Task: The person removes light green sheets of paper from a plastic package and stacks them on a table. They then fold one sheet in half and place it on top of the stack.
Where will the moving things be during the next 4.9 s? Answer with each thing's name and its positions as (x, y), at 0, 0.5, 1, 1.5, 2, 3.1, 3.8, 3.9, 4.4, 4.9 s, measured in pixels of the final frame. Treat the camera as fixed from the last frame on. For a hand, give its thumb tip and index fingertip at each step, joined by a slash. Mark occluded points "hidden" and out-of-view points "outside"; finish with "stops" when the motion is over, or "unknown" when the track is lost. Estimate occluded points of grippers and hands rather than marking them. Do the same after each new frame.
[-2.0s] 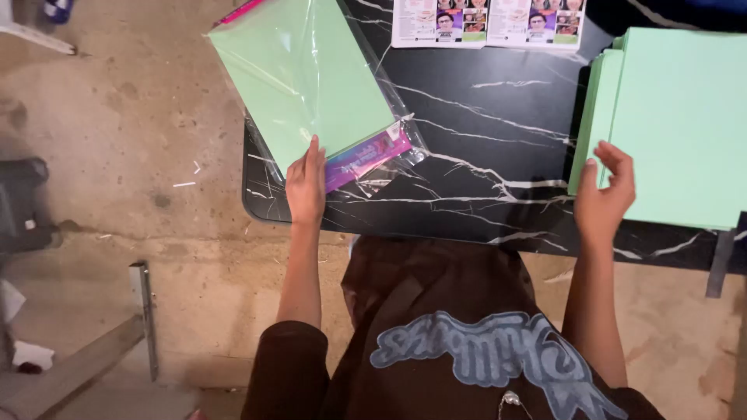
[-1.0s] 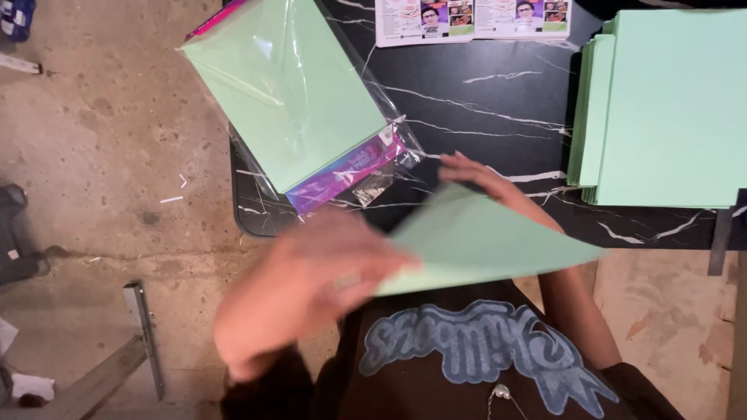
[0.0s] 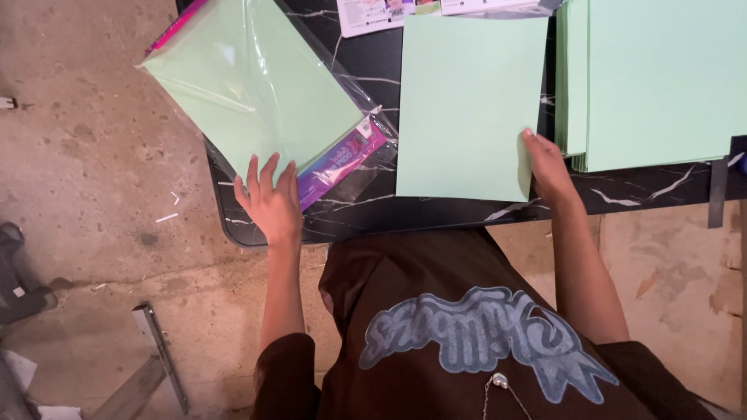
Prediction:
light green paper sheet: (469, 107) (474, 102) (494, 182) hidden hidden hidden hidden hidden hidden hidden
light green paper sheet: (253, 84) (339, 177) (467, 114) (451, 122) (462, 120) (492, 49) hidden hidden hidden hidden
light green paper sheet: hidden hidden hidden (244, 87) (244, 90) (432, 181) (450, 120) (453, 116) (459, 111) (459, 105)
light green paper sheet: hidden hidden hidden hidden hidden hidden (231, 96) (231, 96) (247, 99) (428, 247)
left hand: (295, 175)/(293, 166) (354, 269)/(356, 257) (467, 38)/(470, 23) (378, 40)/(370, 13) (299, 183)/(278, 163) (414, 66)/(415, 65) (355, 63)/(334, 36) (307, 124)/(279, 94) (296, 177)/(286, 157) (386, 339)/(395, 334)
right hand: (527, 131)/(512, 138) (527, 128)/(515, 137) (530, 130)/(508, 133) (497, 147)/(491, 151) (507, 143)/(503, 148) (510, 146)/(504, 148) (491, 147)/(495, 152) (495, 142)/(497, 149) (506, 138)/(506, 135) (504, 139)/(503, 139)

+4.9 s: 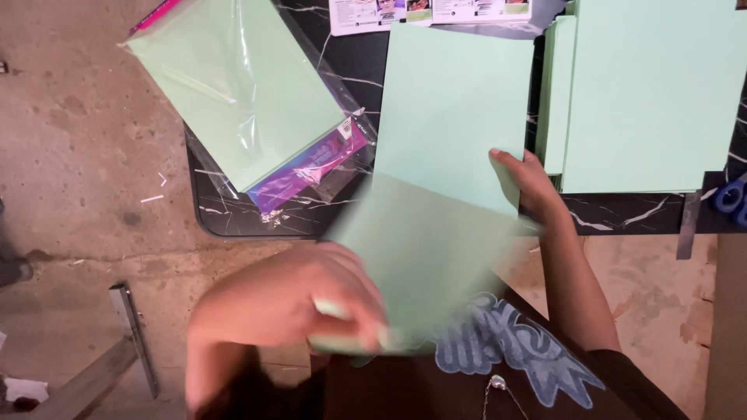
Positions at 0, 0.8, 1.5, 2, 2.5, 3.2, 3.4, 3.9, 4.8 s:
light green paper sheet: (414, 259) (440, 131) (459, 121) (459, 122) (458, 113) hidden hidden hidden hidden
light green paper sheet: hidden (230, 76) (241, 84) (242, 99) (380, 222) (454, 131) (453, 122) (461, 115) (485, 45)
light green paper sheet: hidden hidden hidden hidden hidden (241, 79) (241, 79) (251, 98) (443, 168)
left hand: (366, 345)/(376, 340) (419, 53)/(412, 30) (296, 174)/(280, 147) (292, 188)/(260, 159) (385, 301)/(402, 288) (435, 49)/(441, 37) (406, 47)/(386, 12) (306, 189)/(284, 163) (429, 77)/(424, 64)
right hand: (494, 151)/(493, 150) (476, 158)/(476, 160) (507, 147)/(501, 153) (507, 145)/(503, 154) (503, 145)/(496, 152) (510, 139)/(506, 146) (491, 153)/(493, 155) (502, 147)/(499, 144) (496, 158)/(495, 150)

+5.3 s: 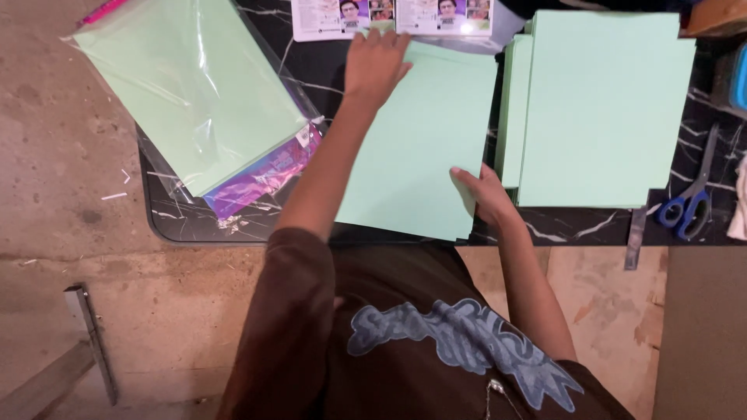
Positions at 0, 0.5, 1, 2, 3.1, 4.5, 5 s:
light green paper sheet: (418, 142) (424, 130) (431, 129) hidden hidden hidden hidden
light green paper sheet: (193, 84) (193, 84) (209, 110) (433, 177) (427, 126) hidden hidden
light green paper sheet: hidden hidden hidden hidden (213, 94) (421, 136) (424, 126)
left hand: (407, 65)/(401, 37) (275, 154)/(236, 133) (280, 194)/(251, 165) (372, 66)/(379, 52) (291, 196)/(250, 170) (413, 54)/(415, 48) (290, 90)/(261, 62)
right hand: (456, 167)/(454, 165) (471, 159)/(466, 155) (479, 158)/(476, 154) (487, 151)/(473, 152) (471, 159)/(471, 159) (499, 146)/(472, 148) (471, 154)/(468, 161)

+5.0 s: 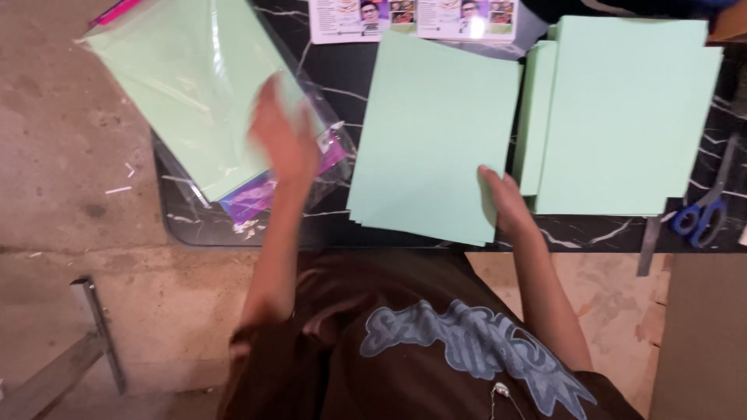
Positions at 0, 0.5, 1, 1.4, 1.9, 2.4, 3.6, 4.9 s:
light green paper sheet: (434, 138) (450, 129) (448, 134) (444, 130) hidden hidden hidden hidden
light green paper sheet: (198, 91) (222, 92) (221, 102) (318, 244) (423, 137) (426, 137) (437, 138) hidden
light green paper sheet: hidden hidden hidden hidden hidden (187, 88) (214, 114) (428, 141)
left hand: (303, 103)/(274, 76) (275, 192)/(253, 165) (267, 184)/(259, 176) (343, 299)/(342, 292) (400, 31)/(392, 22) (339, 33)/(318, 1) (255, 196)/(233, 176) (382, 62)/(383, 54)
right hand: (482, 167)/(478, 173) (495, 161)/(488, 166) (496, 162)/(491, 164) (489, 162)/(484, 170) (515, 154)/(483, 160) (459, 175)/(461, 173) (475, 174)/(477, 171) (471, 181)/(464, 175)

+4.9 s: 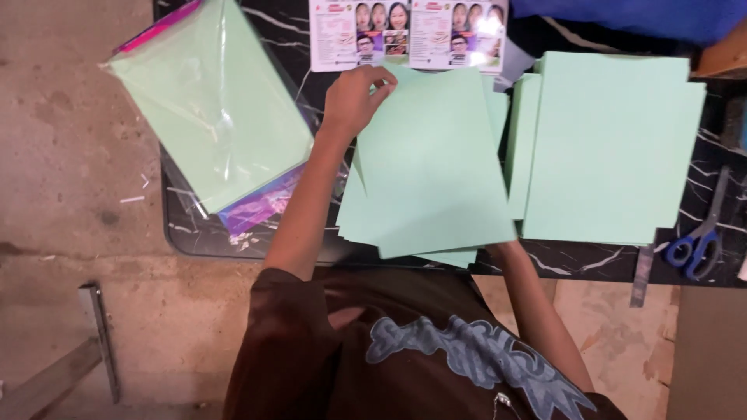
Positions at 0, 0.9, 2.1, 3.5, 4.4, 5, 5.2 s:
light green paper sheet: (432, 161) (433, 155) (457, 93) hidden hidden hidden hidden
light green paper sheet: (212, 105) (215, 109) (426, 229) (423, 159) (417, 162) hidden hidden
light green paper sheet: hidden hidden hidden (212, 109) (252, 167) (434, 183) (424, 160)
left hand: (389, 88)/(390, 81) (254, 189)/(236, 170) (398, 135)/(397, 130) (249, 196)/(224, 178) (280, 256)/(277, 250) (428, 93)/(426, 86) (412, 80)/(409, 75)
right hand: (474, 199)/(467, 192) (476, 188)/(472, 188) (483, 182)/(470, 183) (463, 187)/(462, 186) (459, 187)/(461, 187) (481, 170)/(474, 168) (495, 164)/(460, 171)

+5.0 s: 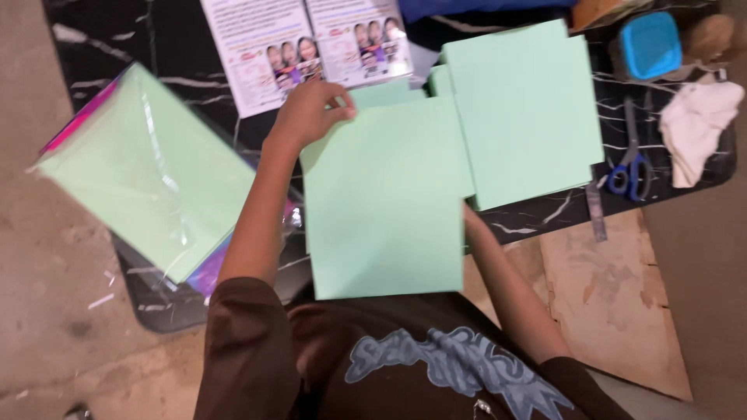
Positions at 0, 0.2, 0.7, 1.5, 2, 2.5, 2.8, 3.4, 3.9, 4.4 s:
light green paper sheet: (388, 198) (377, 176) (364, 175) (374, 172) (374, 142) hidden hidden hidden hidden hidden
light green paper sheet: hidden (148, 175) (148, 175) (163, 193) (326, 265) (373, 180) (369, 175) (354, 171) (353, 173) (357, 168)
light green paper sheet: hidden hidden hidden hidden hidden (140, 180) (140, 180) (141, 180) (138, 186) (275, 283)
left hand: (354, 118)/(350, 112) (340, 106)/(337, 103) (221, 236)/(206, 215) (217, 265)/(211, 265) (270, 217)/(270, 210) (343, 117)/(338, 117) (326, 125)/(306, 100) (208, 272)/(193, 259) (196, 267)/(187, 260) (277, 329)/(266, 327)
right hand: (432, 170)/(428, 168) (444, 160)/(416, 174) (409, 189)/(419, 191) (420, 190)/(421, 188) (434, 175)/(423, 182) (414, 185)/(421, 189) (412, 188)/(415, 193) (471, 170)/(407, 191) (468, 171)/(406, 191) (428, 184)/(416, 191)

